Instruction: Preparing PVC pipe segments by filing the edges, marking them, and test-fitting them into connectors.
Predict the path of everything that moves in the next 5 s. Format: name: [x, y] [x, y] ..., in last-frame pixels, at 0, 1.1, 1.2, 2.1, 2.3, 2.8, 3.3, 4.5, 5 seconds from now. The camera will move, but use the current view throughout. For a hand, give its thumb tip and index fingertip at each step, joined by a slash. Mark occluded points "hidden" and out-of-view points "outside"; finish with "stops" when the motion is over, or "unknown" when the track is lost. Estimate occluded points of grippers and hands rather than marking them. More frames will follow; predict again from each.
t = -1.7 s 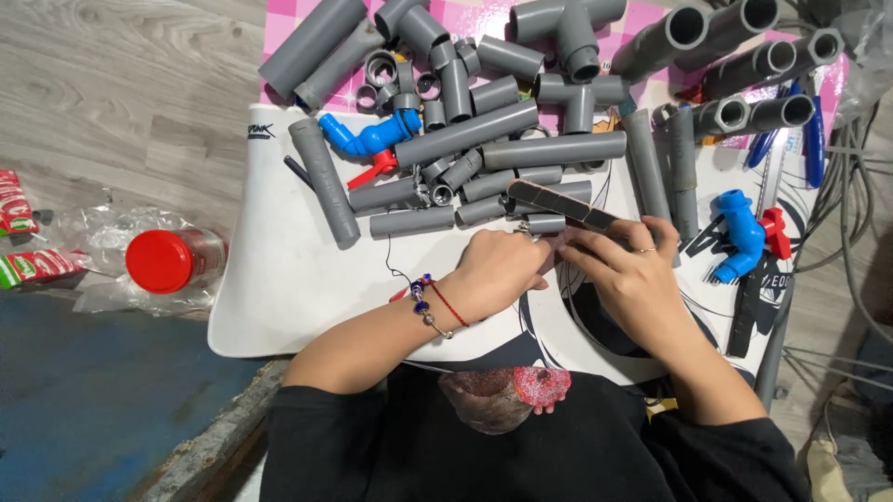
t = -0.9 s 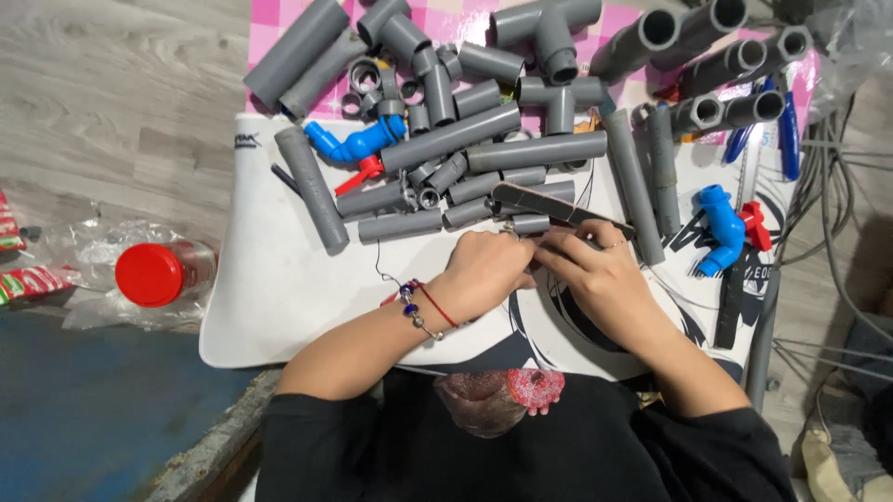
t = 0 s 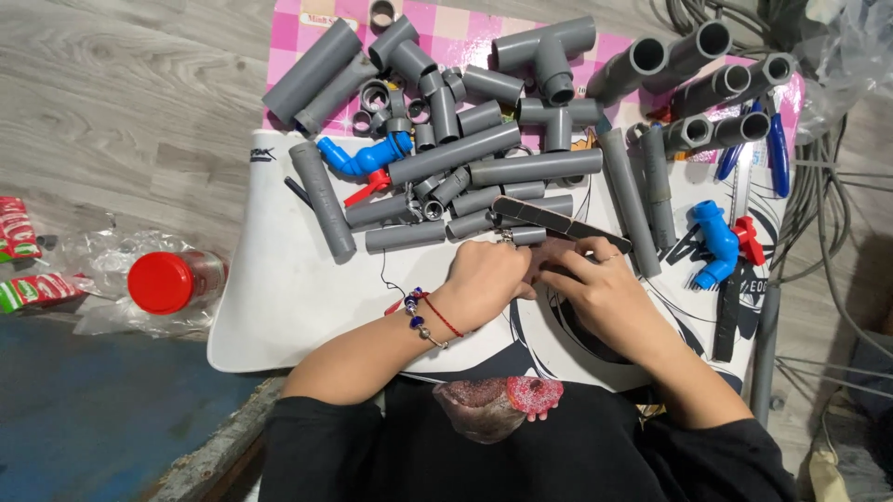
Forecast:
left hand: [526, 294]/[511, 266] [533, 300]/[528, 273] [532, 298]/[524, 271] [530, 297]/[520, 272] [524, 284]/[519, 268] [530, 301]/[520, 270] [530, 300]/[521, 269] [586, 304]/[561, 284] [567, 262]/[545, 259]
right hand: [556, 274]/[540, 277] [564, 267]/[556, 258] [569, 266]/[560, 260] [567, 265]/[564, 262] [538, 289]/[533, 286] [573, 263]/[568, 258] [566, 259]/[560, 258] [598, 286]/[577, 265] [604, 285]/[583, 279]

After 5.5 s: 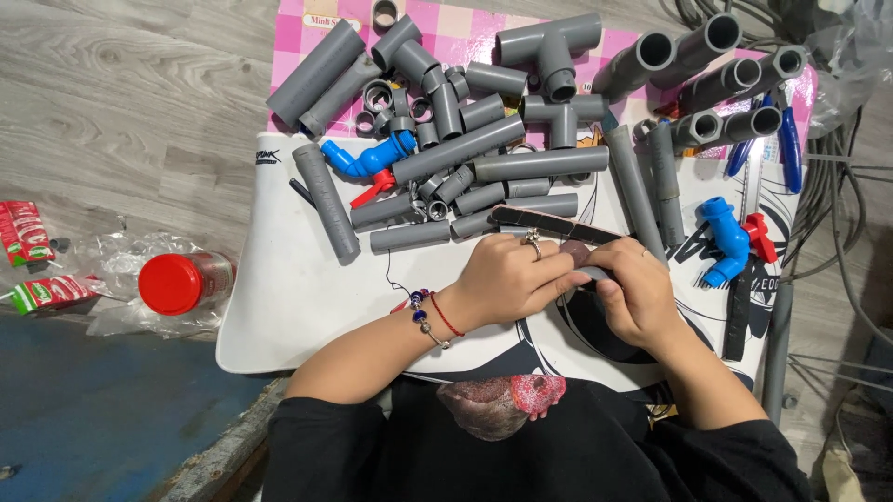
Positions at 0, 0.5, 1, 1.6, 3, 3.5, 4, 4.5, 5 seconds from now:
left hand: [585, 278]/[555, 275] [575, 263]/[559, 269] [540, 230]/[546, 238] [583, 286]/[597, 252] [568, 263]/[571, 261] [566, 267]/[570, 259] [565, 265]/[567, 257] [563, 261]/[567, 256] [550, 224]/[550, 258]
right hand: [602, 277]/[577, 262] [591, 289]/[580, 255] [618, 287]/[593, 259] [586, 279]/[607, 258] [595, 262]/[608, 254] [595, 261]/[607, 253] [595, 263]/[604, 252] [586, 266]/[604, 249] [584, 269]/[606, 248]

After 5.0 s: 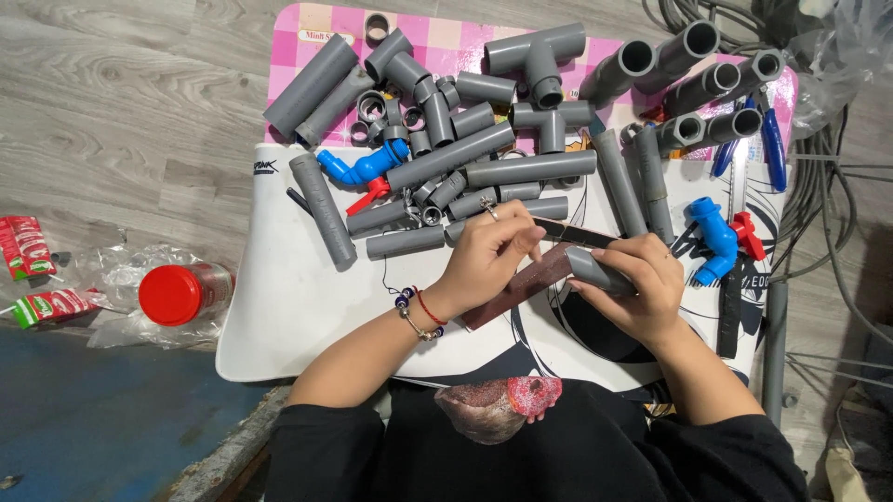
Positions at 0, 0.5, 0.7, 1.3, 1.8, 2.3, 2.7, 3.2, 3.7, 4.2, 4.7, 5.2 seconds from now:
left hand: [539, 227]/[541, 260] [557, 241]/[556, 204] [563, 257]/[564, 252] [559, 263]/[564, 261] [556, 261]/[558, 261] [551, 256]/[553, 261] [551, 251]/[554, 254] stops

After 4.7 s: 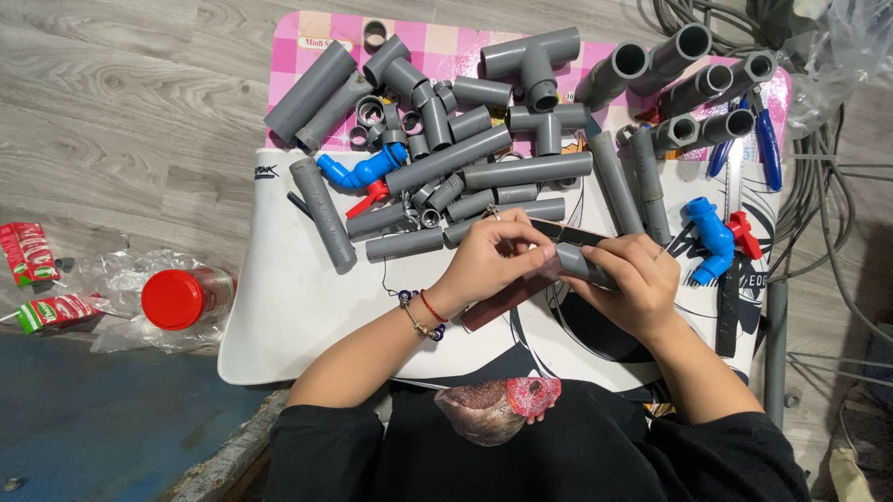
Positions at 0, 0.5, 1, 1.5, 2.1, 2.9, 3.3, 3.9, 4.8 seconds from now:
short grey PVC pipe segment: [583, 266] [583, 265] [580, 264] [583, 260] [588, 257] [588, 262] [590, 264] [593, 260] [602, 257]
left hand: [551, 256]/[552, 251] [549, 254]/[550, 248] [548, 255]/[549, 251] [549, 251]/[551, 244] [555, 254]/[552, 247] [545, 237]/[537, 199] [522, 223]/[531, 234] [539, 255]/[540, 185] [543, 327]/[574, 223]
right hand: [570, 264]/[585, 246] [572, 262]/[585, 246] [570, 263]/[584, 247] [573, 259]/[586, 243] [583, 253]/[585, 244] [577, 257]/[587, 243] [576, 262]/[588, 243] [579, 258]/[593, 239] [582, 254]/[605, 236]

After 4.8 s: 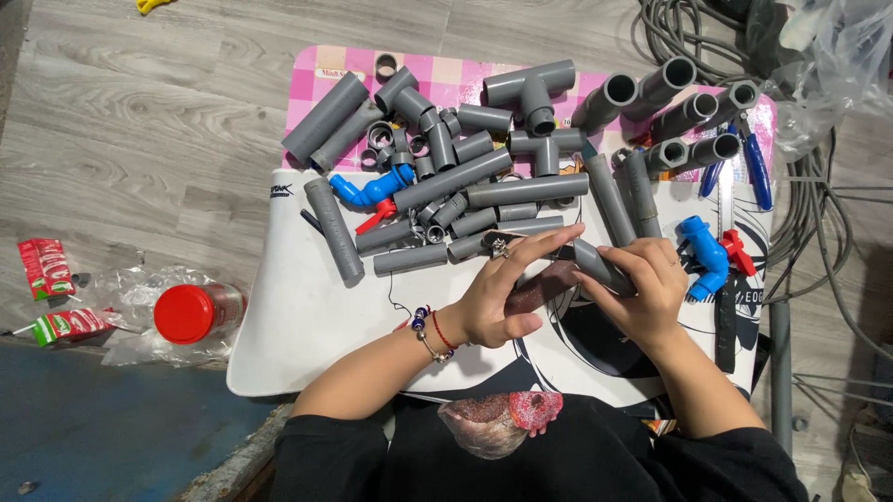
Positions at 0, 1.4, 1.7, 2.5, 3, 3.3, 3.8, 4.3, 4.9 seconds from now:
left hand: [542, 328]/[570, 231] [550, 338]/[580, 245] [549, 338]/[579, 248] [546, 331]/[572, 245] [547, 329]/[573, 246] [545, 329]/[572, 246] [550, 331]/[577, 248] [550, 329]/[575, 245] [546, 325]/[566, 247]

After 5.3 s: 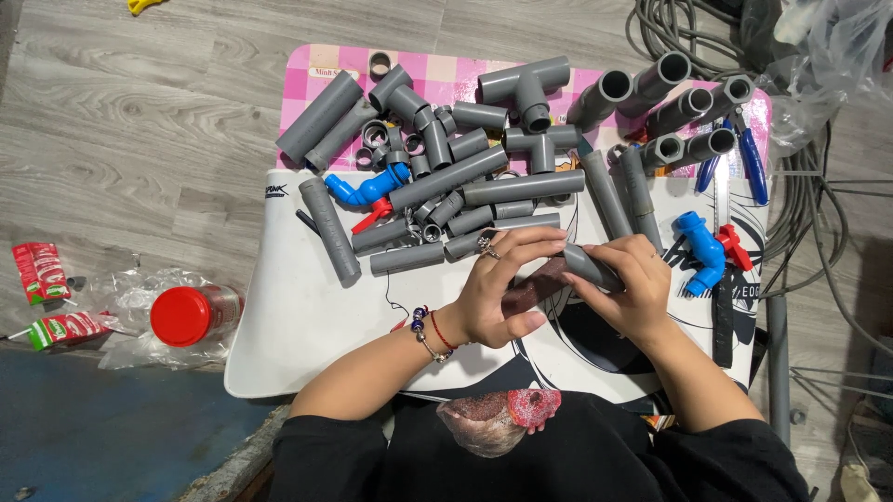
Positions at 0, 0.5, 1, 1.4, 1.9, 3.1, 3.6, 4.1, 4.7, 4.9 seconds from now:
short grey PVC pipe segment: [592, 266] [580, 286] [587, 293] [582, 296] [581, 296] [596, 306] [595, 305] [601, 292] [580, 276] [559, 253]
left hand: [545, 322]/[565, 244] [560, 274]/[572, 250] [567, 281]/[574, 274] [563, 286]/[557, 278] [559, 286]/[548, 278] [562, 295]/[557, 290] [561, 288]/[556, 288] [544, 260]/[532, 259] [563, 279]/[553, 204] [538, 248]/[532, 196]
right hand: [568, 266]/[586, 246] [566, 292]/[576, 266] [568, 305]/[571, 272] [572, 312]/[569, 275] [574, 311]/[570, 276] [586, 320]/[579, 290] [589, 316]/[580, 286] [599, 303]/[592, 272] [612, 320]/[601, 262] [633, 427]/[615, 447]

